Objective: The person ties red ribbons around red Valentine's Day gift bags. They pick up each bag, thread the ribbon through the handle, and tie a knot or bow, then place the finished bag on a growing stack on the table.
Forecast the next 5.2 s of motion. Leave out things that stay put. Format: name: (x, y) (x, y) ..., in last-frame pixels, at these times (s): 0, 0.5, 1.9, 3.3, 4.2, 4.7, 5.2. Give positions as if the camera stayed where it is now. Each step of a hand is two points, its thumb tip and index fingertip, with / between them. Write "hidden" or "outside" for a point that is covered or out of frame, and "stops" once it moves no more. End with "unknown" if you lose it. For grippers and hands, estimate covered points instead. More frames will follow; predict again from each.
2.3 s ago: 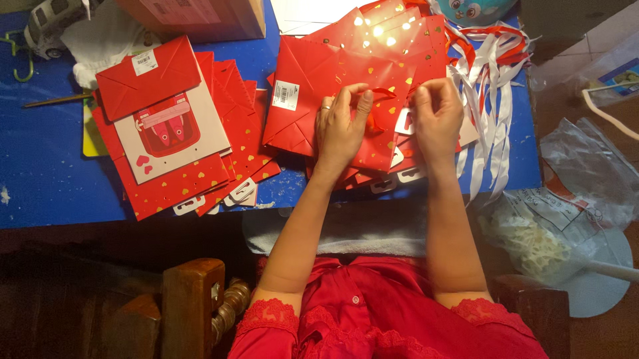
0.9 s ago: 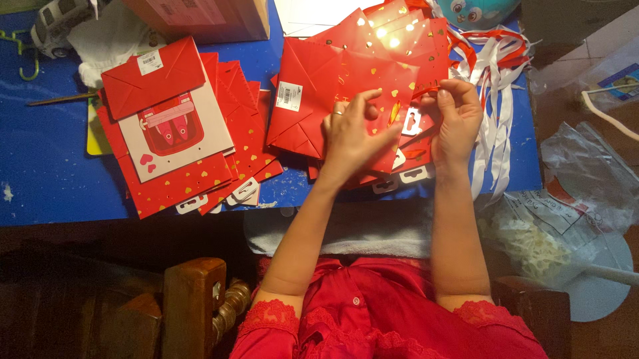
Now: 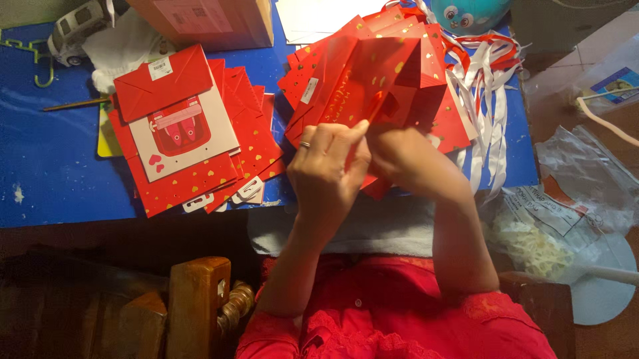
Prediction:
red ribbon: hidden hidden hidden (412, 113) (439, 161) (398, 158) (390, 157)
left hand: (361, 138)/(364, 121) (340, 153)/(346, 132) (419, 152)/(394, 109) (409, 129)/(422, 123) (424, 150)/(415, 139) (392, 142)/(388, 137) (386, 142)/(388, 135)
right hand: (375, 152)/(377, 146) (411, 142)/(430, 92) (458, 132)/(454, 119) (419, 140)/(422, 135) (465, 145)/(460, 136) (416, 135)/(415, 127) (395, 145)/(398, 141)

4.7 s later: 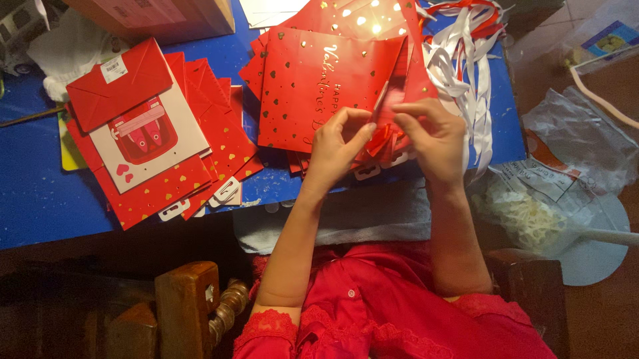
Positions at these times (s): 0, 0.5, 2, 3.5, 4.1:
red ribbon: (380, 142) (373, 142) (350, 113) (333, 109) (329, 113)
left hand: (373, 125)/(369, 120) (367, 126)/(368, 118) (350, 109)/(355, 108) (326, 108)/(332, 105) (359, 117)/(367, 115)
right hand: (397, 116)/(395, 107) (377, 129)/(379, 124) (385, 129)/(383, 127) (383, 129)/(383, 129) (390, 132)/(386, 133)

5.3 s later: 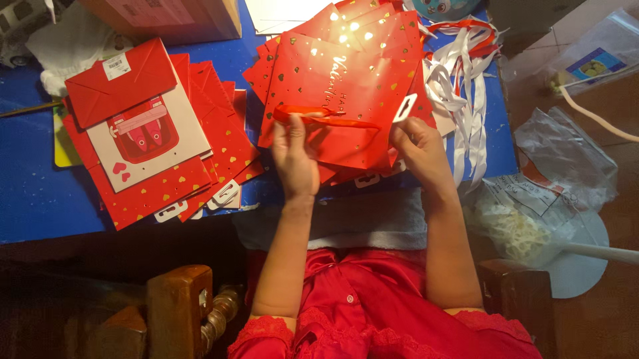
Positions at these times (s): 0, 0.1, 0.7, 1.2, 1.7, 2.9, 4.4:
red Valentine's gift bag with gold hearts: (339, 102) (340, 102) (350, 103) (335, 104) (337, 101) (329, 104) (336, 115)
red ribbon: (321, 119) (315, 121) (314, 148) (294, 153) (364, 156) (364, 138) (366, 119)
left hand: (292, 120)/(300, 112) (277, 117)/(283, 114) (278, 104)/(291, 97) (229, 128)/(237, 109) (379, 88)/(380, 90) (388, 93)/(382, 93) (344, 93)/(351, 82)
right hand: (396, 129)/(393, 139) (397, 125)/(393, 132) (398, 131)/(390, 122) (392, 140)/(389, 119) (403, 133)/(403, 101) (398, 118)/(401, 85) (405, 116)/(402, 103)

